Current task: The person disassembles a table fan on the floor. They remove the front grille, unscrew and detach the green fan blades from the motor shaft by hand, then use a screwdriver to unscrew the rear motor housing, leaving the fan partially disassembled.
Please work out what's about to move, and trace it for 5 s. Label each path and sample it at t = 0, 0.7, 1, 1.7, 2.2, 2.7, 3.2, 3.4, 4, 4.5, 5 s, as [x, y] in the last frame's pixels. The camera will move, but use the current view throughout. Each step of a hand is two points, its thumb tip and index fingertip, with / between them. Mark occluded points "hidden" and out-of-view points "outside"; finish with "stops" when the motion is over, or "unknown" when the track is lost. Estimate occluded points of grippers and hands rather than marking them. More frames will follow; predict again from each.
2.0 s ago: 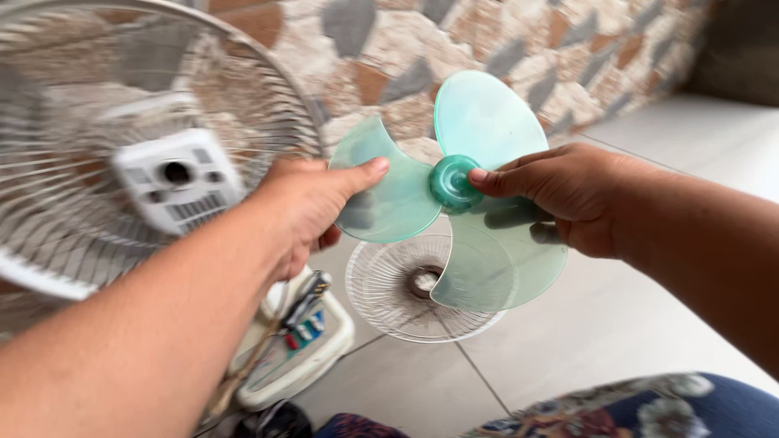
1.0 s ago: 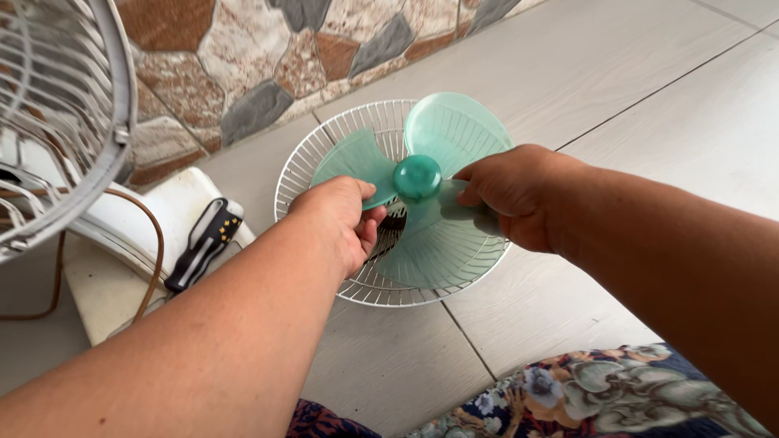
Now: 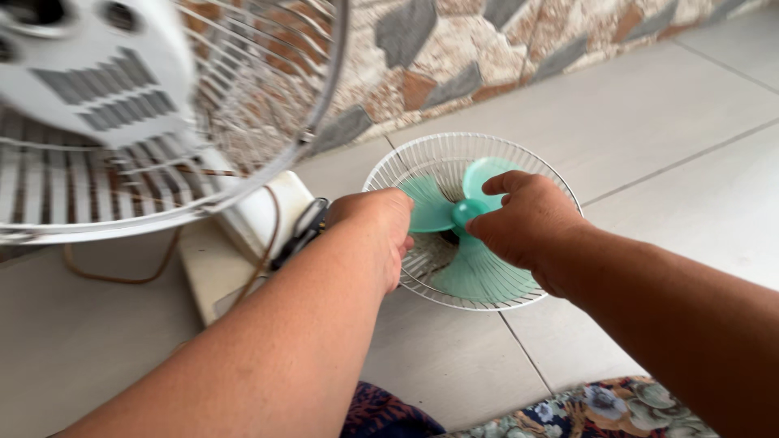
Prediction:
black and grey handled screwdriver: [297, 240] [297, 240] [303, 248] [317, 263] [311, 222] [246, 147] [219, 137] [220, 141] [205, 122] stops
left hand: [410, 201]/[403, 212] [285, 247]/[283, 242] [306, 285]/[300, 265] [303, 270]/[310, 255] [176, 85]/[101, 64] [173, 7]/[134, 7] [151, 21]/[130, 44] [164, 32]/[176, 48] [175, 26]/[208, 37] [181, 23]/[213, 28] [188, 20]/[221, 22]
right hand: [469, 230]/[488, 189] [327, 247]/[336, 204] [359, 239]/[325, 202] [369, 271]/[381, 231] [360, 257]/[383, 237] [280, 173]/[337, 185] [261, 163]/[319, 180] [270, 167]/[315, 184] [267, 143]/[303, 170] stops

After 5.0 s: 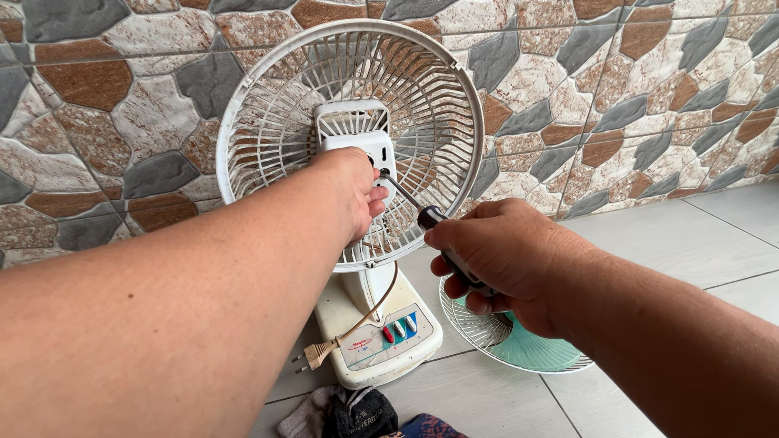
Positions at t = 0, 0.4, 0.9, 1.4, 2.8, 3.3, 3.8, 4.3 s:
black and grey handled screwdriver: [432, 219] [428, 213] [440, 206] [445, 197] [466, 191] [466, 190] [469, 197] [468, 197]
white table fan with rear grille: [370, 202] [370, 202] [367, 200] [363, 194] [359, 195] [356, 195] stops
left hand: [358, 163]/[374, 165] [360, 164]/[378, 176] [361, 165]/[378, 175] [423, 155]/[412, 185] [430, 164]/[431, 172] [425, 173]/[432, 174] stops
right hand: [428, 233]/[438, 249] [426, 219]/[436, 245] [452, 210]/[464, 221] [427, 211]/[465, 185] [488, 209]/[491, 183] [501, 194]/[502, 194] [531, 181]/[509, 214] [519, 187]/[507, 210]

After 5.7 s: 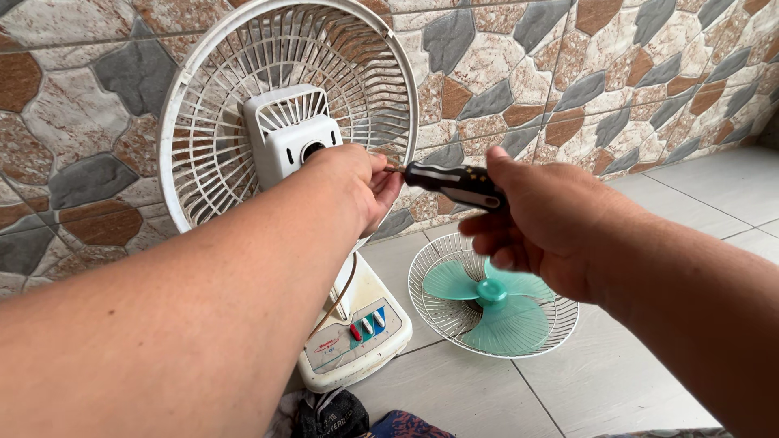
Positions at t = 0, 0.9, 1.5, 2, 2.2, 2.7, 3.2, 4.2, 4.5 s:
left hand: [381, 158]/[387, 157] [379, 159]/[383, 160] [379, 155]/[384, 158] [378, 150]/[380, 159] [375, 153]/[383, 154] [371, 154]/[377, 151] [367, 152]/[374, 156] [368, 155]/[369, 157] [361, 160]/[365, 159]
right hand: [491, 155]/[473, 201] [481, 151]/[472, 151] [497, 145]/[483, 154] [488, 146]/[477, 159] [510, 149]/[483, 201] [513, 155]/[487, 188] [487, 166]/[473, 179] [492, 178]/[472, 183] [507, 172]/[467, 216]

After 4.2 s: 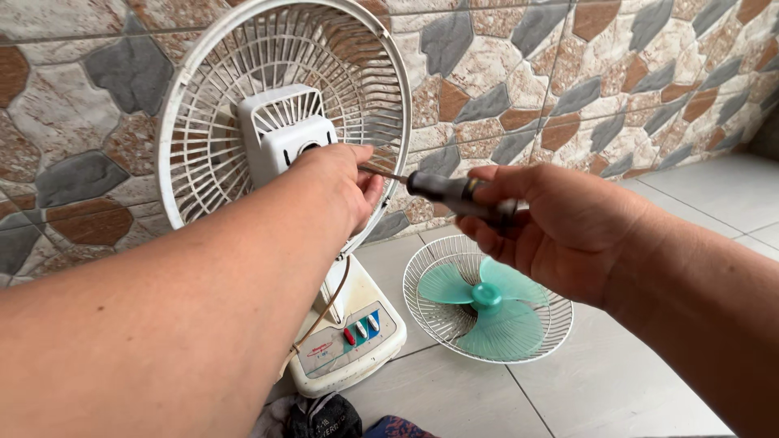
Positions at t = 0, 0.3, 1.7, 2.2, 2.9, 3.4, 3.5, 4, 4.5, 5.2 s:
black and grey handled screwdriver: [432, 186] [428, 194] [433, 189] [430, 192] [426, 203] [443, 208] [446, 202] [441, 211] [425, 214] [413, 213]
left hand: [364, 156]/[364, 159] [357, 162]/[361, 161] [361, 154]/[360, 163] [366, 165]/[371, 162] [367, 153]/[370, 155] [339, 158]/[356, 166] [366, 200]/[363, 227] [333, 144]/[347, 156] [329, 152]/[344, 161] [324, 159]/[337, 166]
right hand: [488, 183]/[468, 187] [504, 176]/[463, 220] [496, 199]/[489, 185] [487, 178]/[465, 205] [496, 187]/[460, 224] [490, 210]/[464, 229] [497, 208]/[470, 226] [488, 214]/[464, 232] [478, 219]/[454, 235] [466, 222]/[439, 233]

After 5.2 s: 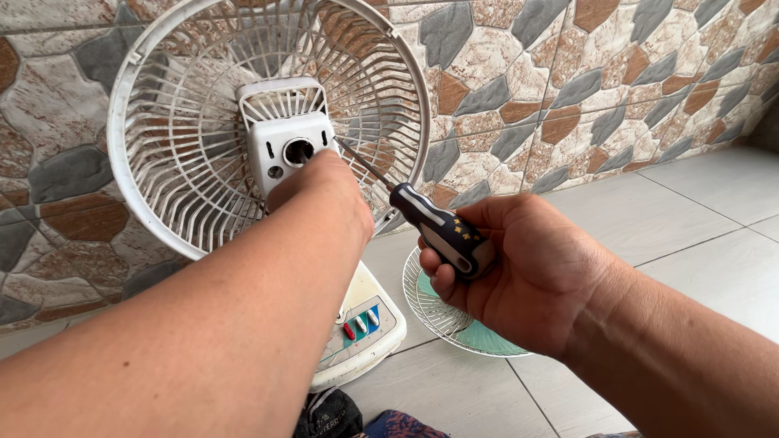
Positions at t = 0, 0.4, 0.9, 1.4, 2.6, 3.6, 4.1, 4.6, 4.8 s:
black and grey handled screwdriver: [414, 207] [409, 208] [408, 207] [461, 215] [642, 368] [566, 306] [405, 256] [334, 234] [335, 237]
left hand: [323, 153]/[336, 160] [326, 157]/[338, 163] [338, 167]/[343, 173] [422, 178]/[417, 193] [605, 355]/[607, 355] [559, 235]/[550, 260] [376, 203]/[386, 220] [317, 161]/[319, 180] [297, 175]/[294, 189]
right hand: [467, 215]/[440, 227] [462, 216]/[435, 228] [459, 215]/[432, 227] [509, 208]/[473, 235] [629, 365]/[630, 377] [548, 280]/[543, 289] [404, 265]/[406, 281] [335, 223]/[335, 246] [341, 222]/[339, 246]

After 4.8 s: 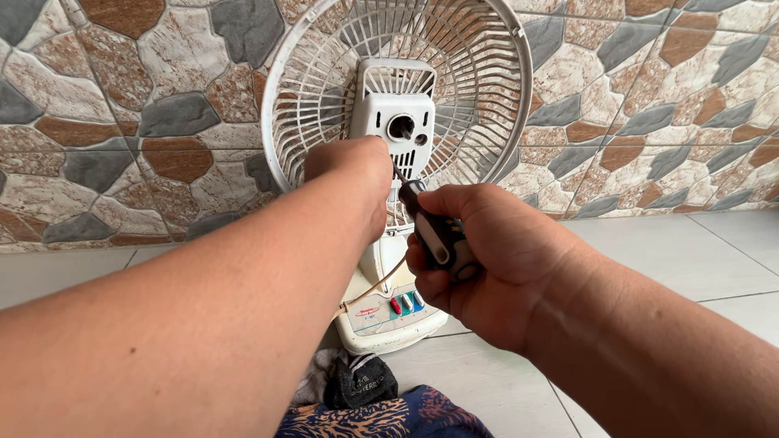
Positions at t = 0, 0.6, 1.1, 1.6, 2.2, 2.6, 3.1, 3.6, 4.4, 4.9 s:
black and grey handled screwdriver: [420, 211] [421, 205] [423, 197] [417, 193] [412, 201] [411, 201] [412, 202] [404, 204] [397, 199] [407, 196]
left hand: [379, 151]/[373, 164] [355, 154]/[347, 142] [374, 157]/[354, 143] [373, 151]/[358, 149] [396, 151]/[386, 154] [392, 150]/[387, 154] [399, 153]/[381, 156] [387, 154]/[388, 151] stops
right hand: [428, 198]/[423, 218] [438, 199]/[426, 219] [445, 194]/[423, 208] [428, 187]/[425, 221] [389, 203]/[420, 208] [428, 209]/[396, 226] [404, 208]/[415, 231] [436, 220]/[422, 238] [410, 208]/[397, 224] [446, 199]/[411, 212]

